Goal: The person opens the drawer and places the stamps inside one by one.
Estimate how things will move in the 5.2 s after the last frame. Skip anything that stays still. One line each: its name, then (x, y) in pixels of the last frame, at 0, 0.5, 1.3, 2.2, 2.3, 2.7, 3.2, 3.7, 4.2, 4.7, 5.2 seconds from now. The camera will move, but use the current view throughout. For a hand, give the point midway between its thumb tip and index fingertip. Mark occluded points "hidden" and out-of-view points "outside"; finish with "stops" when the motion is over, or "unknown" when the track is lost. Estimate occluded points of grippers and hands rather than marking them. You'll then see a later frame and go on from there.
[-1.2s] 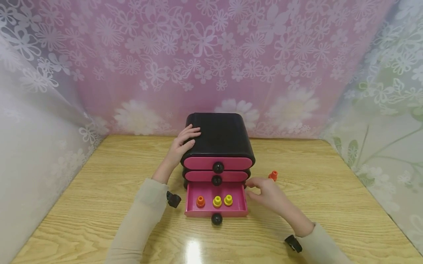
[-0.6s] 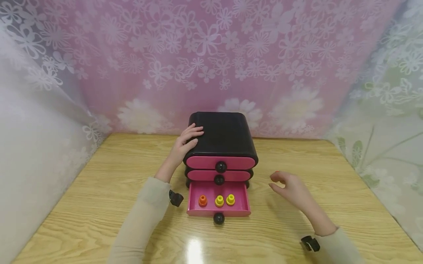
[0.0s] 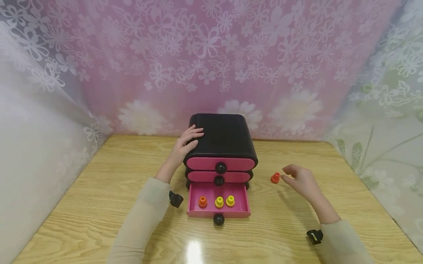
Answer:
red stamp: (276, 177) (276, 177) (275, 179) (266, 186) (264, 188) (254, 193) (243, 198) (242, 200) (241, 201) (240, 202) (238, 206)
right hand: (286, 173) (284, 172) (280, 176) (272, 185) (270, 188) (261, 193) (248, 198) (247, 199) (245, 200) (245, 202) (236, 207)

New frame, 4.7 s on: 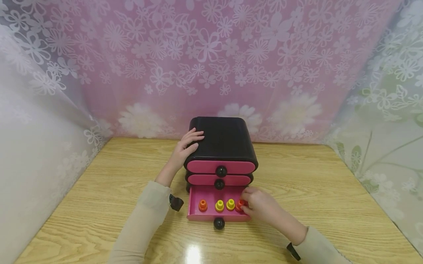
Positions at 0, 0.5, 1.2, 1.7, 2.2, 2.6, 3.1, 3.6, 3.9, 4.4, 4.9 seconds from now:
pink drawer with black knob: (219, 205) (219, 205) (219, 205) (219, 205) (219, 205) (219, 204) (219, 197) (218, 193) stops
right hand: (246, 205) (237, 210) (220, 239) (220, 235) (220, 230) (219, 227) (220, 211) (220, 202) (220, 199) (231, 198) unknown

